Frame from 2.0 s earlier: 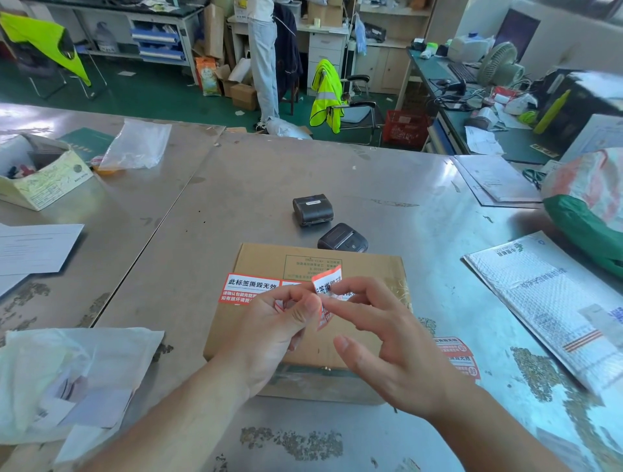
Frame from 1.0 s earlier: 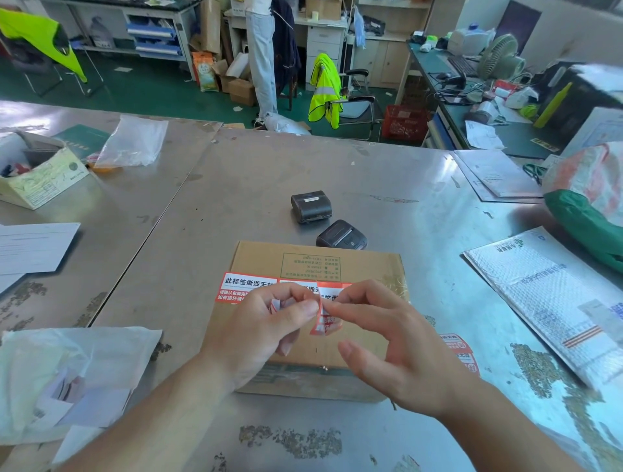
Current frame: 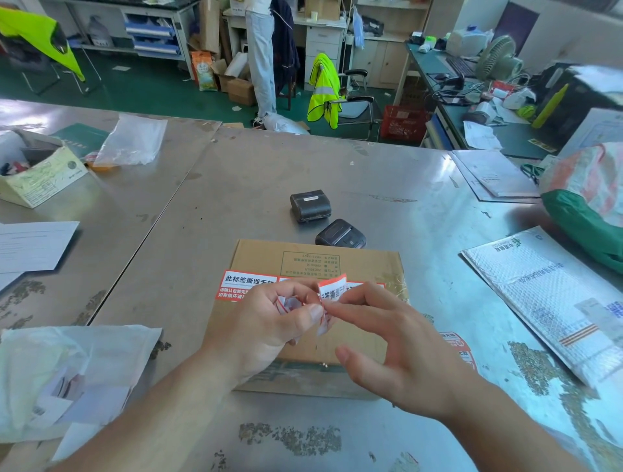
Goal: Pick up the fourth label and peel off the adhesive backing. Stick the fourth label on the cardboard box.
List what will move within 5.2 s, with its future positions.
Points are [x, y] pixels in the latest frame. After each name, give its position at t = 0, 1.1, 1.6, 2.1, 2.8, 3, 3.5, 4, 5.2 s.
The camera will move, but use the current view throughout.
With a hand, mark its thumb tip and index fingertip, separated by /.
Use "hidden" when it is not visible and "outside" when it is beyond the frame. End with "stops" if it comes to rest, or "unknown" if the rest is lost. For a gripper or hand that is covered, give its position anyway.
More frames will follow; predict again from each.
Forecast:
red and white seal label: [331, 296] [337, 292] [339, 296] [343, 295] [349, 310] [352, 311] [357, 307] [338, 311] [285, 268]
bunch of crumpled label backing papers: [288, 305] [302, 291] [305, 292] [307, 293] [321, 315] [323, 315] [302, 301] [275, 324] [158, 278]
left hand: [326, 315]/[320, 322] [337, 291]/[345, 296] [335, 295]/[341, 305] [345, 293]/[345, 303] [356, 320]/[351, 327] [359, 318]/[352, 326] [341, 307]/[346, 317] [277, 259]/[313, 284] [190, 262]/[186, 258]
right hand: [339, 347]/[317, 308] [351, 334]/[323, 290] [364, 320]/[329, 290] [386, 298]/[340, 283] [373, 285]/[332, 311] [367, 287]/[335, 312] [367, 286]/[339, 296] [357, 285]/[351, 310] [306, 257]/[306, 268]

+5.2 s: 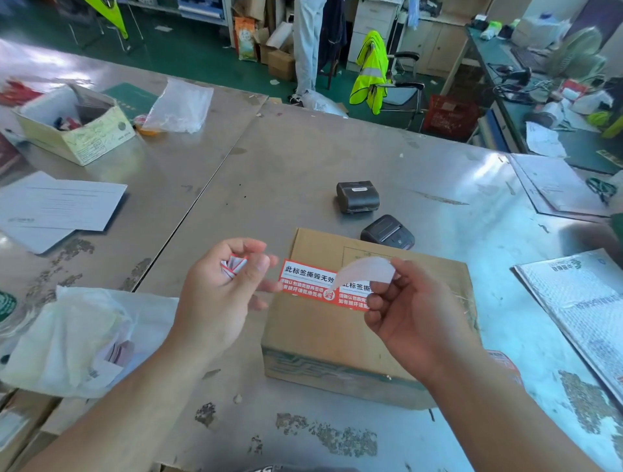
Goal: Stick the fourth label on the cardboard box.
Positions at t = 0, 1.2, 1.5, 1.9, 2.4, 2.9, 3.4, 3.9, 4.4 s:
red and white seal label: [362, 272] [299, 267] [291, 222] [280, 240] [281, 243] [289, 249] stops
bunch of crumpled label backing papers: [234, 267] [255, 275] [235, 252] [232, 300] [242, 300] [248, 305] [250, 311] stops
left hand: [266, 253]/[262, 248] [293, 276]/[294, 279] [273, 237]/[273, 243] [262, 247]/[262, 253] [271, 248]/[269, 257] [279, 254]/[274, 264] [283, 259]/[274, 272] stops
right hand: [385, 262]/[388, 276] [318, 232]/[318, 248] [315, 201]/[310, 216] [292, 210]/[300, 225] [287, 220]/[299, 229] [294, 224]/[306, 234] [296, 224]/[305, 233] [295, 223]/[305, 230] [296, 223]/[317, 219]

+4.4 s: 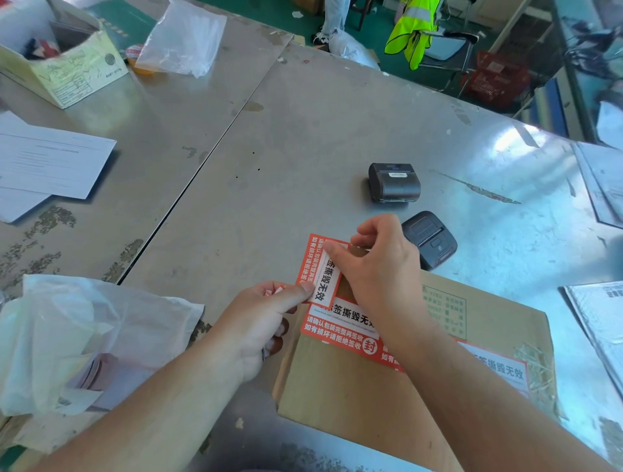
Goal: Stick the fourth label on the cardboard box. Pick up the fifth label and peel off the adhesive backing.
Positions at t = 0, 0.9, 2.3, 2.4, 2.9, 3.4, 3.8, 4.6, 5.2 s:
red and white seal label: [321, 271] [326, 272] [333, 278] stops
red and white seal label: hidden hidden hidden hidden [570, 435] [525, 401] [531, 398] outside outside
bunch of crumpled label backing papers: [266, 349] hidden hidden hidden [525, 391] [510, 403] [510, 402] hidden hidden
left hand: [310, 283]/[296, 299] [308, 265]/[306, 297] [297, 254]/[306, 285] [368, 283]/[355, 313] [563, 391]/[520, 387] [531, 396]/[514, 397] [528, 396]/[515, 399] outside outside
right hand: [330, 236]/[357, 233] [338, 221]/[345, 231] [445, 296]/[442, 282] [486, 322]/[485, 312] outside/[622, 429] [527, 397]/[542, 408] [534, 400]/[554, 397] outside outside

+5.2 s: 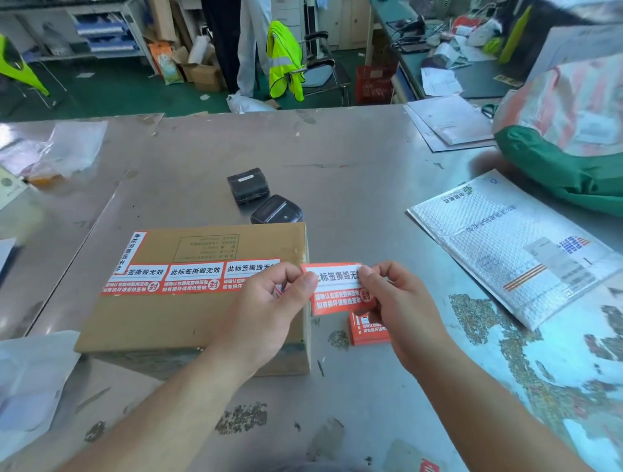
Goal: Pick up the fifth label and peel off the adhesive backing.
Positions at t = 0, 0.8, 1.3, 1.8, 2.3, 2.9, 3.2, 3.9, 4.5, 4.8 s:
red and white seal label: [338, 288] [327, 288] [315, 264] [315, 265] [318, 268] [314, 271] [312, 275] [320, 270] [323, 271] [325, 271]
left hand: [313, 274]/[305, 300] [304, 276]/[292, 297] [303, 251]/[304, 272] [300, 257]/[321, 266] [311, 262]/[316, 273] [307, 269]/[314, 273] [305, 272]/[309, 278] [313, 271]/[312, 277] [312, 272]/[312, 279] [312, 274]/[308, 282]
right hand: [362, 271]/[368, 287] [347, 263]/[349, 272] [340, 274]/[321, 263] [338, 279]/[319, 261] [343, 276]/[310, 270] [360, 269]/[316, 263] [355, 277]/[311, 267] [361, 270]/[320, 264] [349, 280]/[320, 267] [341, 287]/[319, 271]

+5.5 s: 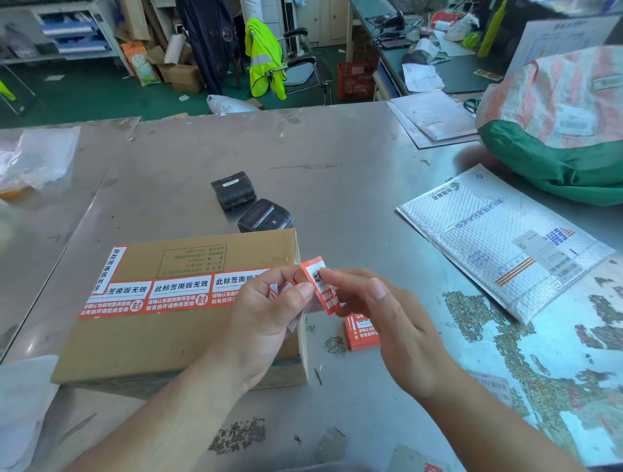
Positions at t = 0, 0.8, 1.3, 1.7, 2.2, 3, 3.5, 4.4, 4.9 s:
red and white seal label: [320, 284] [318, 289] [319, 290] [320, 287] [321, 291] [327, 292] [325, 297] [327, 293] [325, 283]
bunch of crumpled label backing papers: [278, 289] [284, 289] [285, 287] [283, 286] [288, 288] [292, 288] [288, 288] [285, 290] [303, 302]
left hand: [311, 289]/[316, 290] [321, 287]/[321, 294] [319, 287]/[321, 293] [329, 283]/[333, 290] [332, 287]/[324, 295] [332, 288]/[331, 295] [330, 283]/[327, 293] [325, 288]/[335, 287] [339, 301]/[333, 312]
right hand: [341, 276]/[312, 283] [357, 286]/[312, 281] [351, 294]/[319, 291] [356, 293]/[322, 277] [356, 285]/[319, 281] [373, 277]/[321, 274] [372, 279]/[322, 281] [367, 285]/[324, 281] [366, 260]/[326, 296]

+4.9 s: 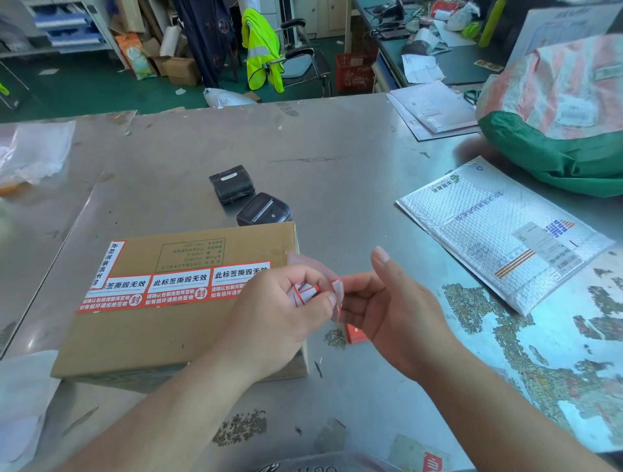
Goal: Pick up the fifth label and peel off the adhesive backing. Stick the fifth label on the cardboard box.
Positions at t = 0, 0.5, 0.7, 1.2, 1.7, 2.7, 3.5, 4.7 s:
red and white seal label: [324, 275] [326, 279] [328, 278] [348, 283] [336, 296] [339, 284] [302, 245] [309, 271]
bunch of crumpled label backing papers: [303, 294] [306, 297] [307, 297] [272, 321] [291, 292] [285, 303] [263, 336] [300, 319]
left hand: [339, 293]/[333, 304] [335, 297]/[335, 309] [336, 297]/[332, 310] [299, 286]/[303, 291] [328, 275]/[317, 292] [339, 316]/[312, 288] [278, 256]/[280, 263] [320, 292]/[325, 307]
right hand: [366, 251]/[326, 288] [348, 283]/[326, 300] [347, 280]/[328, 299] [364, 265]/[357, 286] [351, 274]/[344, 292] [357, 269]/[359, 282] [328, 267]/[321, 280] [303, 247]/[318, 258]

